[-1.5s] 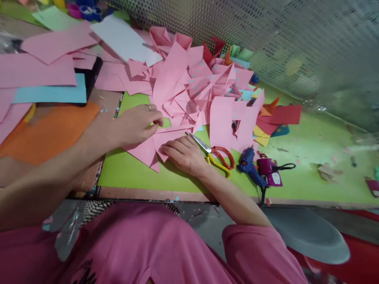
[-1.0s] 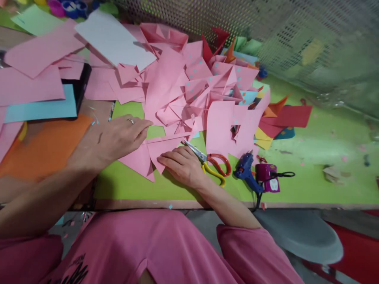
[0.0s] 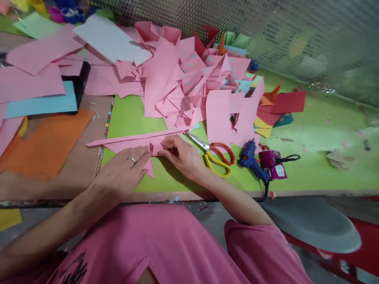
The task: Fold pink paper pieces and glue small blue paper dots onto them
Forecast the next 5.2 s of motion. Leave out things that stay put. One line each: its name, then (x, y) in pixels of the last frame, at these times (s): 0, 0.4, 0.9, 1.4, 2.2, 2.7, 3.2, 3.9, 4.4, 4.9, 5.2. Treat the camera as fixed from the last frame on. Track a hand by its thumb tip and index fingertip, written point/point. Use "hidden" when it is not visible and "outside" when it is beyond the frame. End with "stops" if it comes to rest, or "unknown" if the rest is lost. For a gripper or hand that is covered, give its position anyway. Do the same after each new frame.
folded pink paper with a narrow band: (148, 145) (146, 142) (145, 142) (143, 137) stops
left hand: (145, 166)/(151, 152) (145, 167)/(155, 151) (147, 163)/(155, 151) (137, 160)/(150, 147) (142, 162)/(151, 147) (142, 164)/(149, 146) (142, 163)/(149, 147) (120, 162)/(135, 145) (112, 158)/(114, 142) (108, 155)/(124, 143) (127, 164)/(139, 161)
right hand: (159, 150)/(161, 144) (155, 148)/(157, 148) (157, 148)/(155, 146) stops

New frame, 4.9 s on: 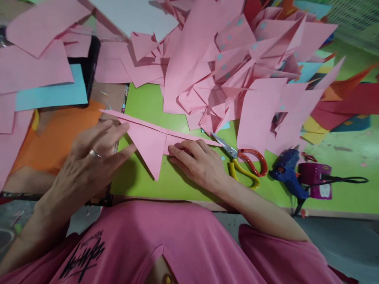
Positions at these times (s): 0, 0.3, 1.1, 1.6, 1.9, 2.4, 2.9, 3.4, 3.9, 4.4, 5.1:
left hand: (121, 159)/(138, 148) (141, 171)/(154, 170) (137, 167)/(139, 152) (143, 159)/(152, 153) (145, 147)/(146, 142) (148, 143)/(157, 141) (153, 151)/(157, 137) (145, 152)/(162, 145) (141, 154)/(165, 149) (140, 154)/(165, 149) (146, 151)/(161, 147)
right hand: (172, 156)/(171, 149) (172, 157)/(170, 149) (172, 156)/(170, 148) (173, 157)/(170, 149) (172, 156)/(170, 148) (172, 156)/(170, 148) (172, 156)/(170, 148) (173, 157)/(170, 147) (177, 156)/(170, 148) (181, 154)/(172, 146) (184, 154)/(175, 147)

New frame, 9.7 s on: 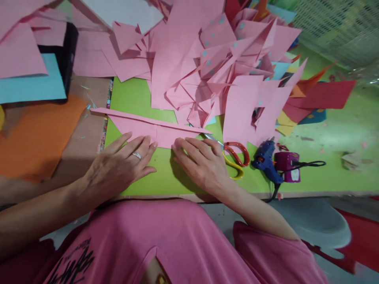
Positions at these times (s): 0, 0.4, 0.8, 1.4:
left hand: (152, 160)/(155, 142) (153, 166)/(155, 145) (154, 167)/(156, 143) (143, 170)/(145, 144)
right hand: (178, 156)/(174, 148) (161, 160)/(160, 142) (150, 165)/(153, 138) (147, 170)/(151, 139)

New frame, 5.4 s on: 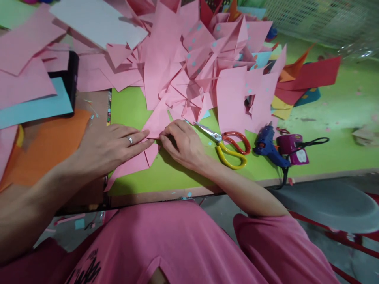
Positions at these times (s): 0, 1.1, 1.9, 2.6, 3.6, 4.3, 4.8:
folded pink paper with a narrow band: (148, 141) (149, 141) (149, 141) (152, 132) (152, 130) stops
left hand: (130, 148)/(150, 142) (148, 136)/(149, 119) (149, 132)/(149, 132) (151, 149)/(154, 136) (167, 167)/(154, 135) (163, 164)/(153, 135) (169, 165)/(158, 134)
right hand: (162, 135)/(162, 138) (163, 131)/(163, 134) (164, 131)/(164, 133) (163, 130)/(165, 132) (164, 129)/(162, 130) (174, 145)/(162, 133) (173, 149)/(163, 134)

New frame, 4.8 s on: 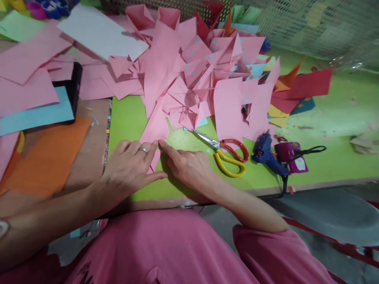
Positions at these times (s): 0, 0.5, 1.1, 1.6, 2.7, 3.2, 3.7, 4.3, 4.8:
folded pink paper with a narrow band: (153, 136) (153, 135) (155, 133) (137, 138) (133, 139) (133, 136) (152, 140) (151, 147) (141, 139)
left hand: (166, 171)/(156, 141) (161, 171)/(152, 142) (157, 167)/(145, 144) (136, 165)/(140, 148) (133, 163)/(124, 154) (115, 164)/(112, 158) (126, 149)/(132, 142) (128, 153)/(131, 154) (124, 158)/(132, 151)
right hand: (171, 156)/(162, 140) (172, 157)/(162, 141) (178, 156)/(169, 143) (171, 147)/(163, 140) (163, 126)/(154, 115) (154, 136)/(153, 132) (168, 153)/(170, 143) (158, 149)/(154, 142) (143, 153)/(140, 151)

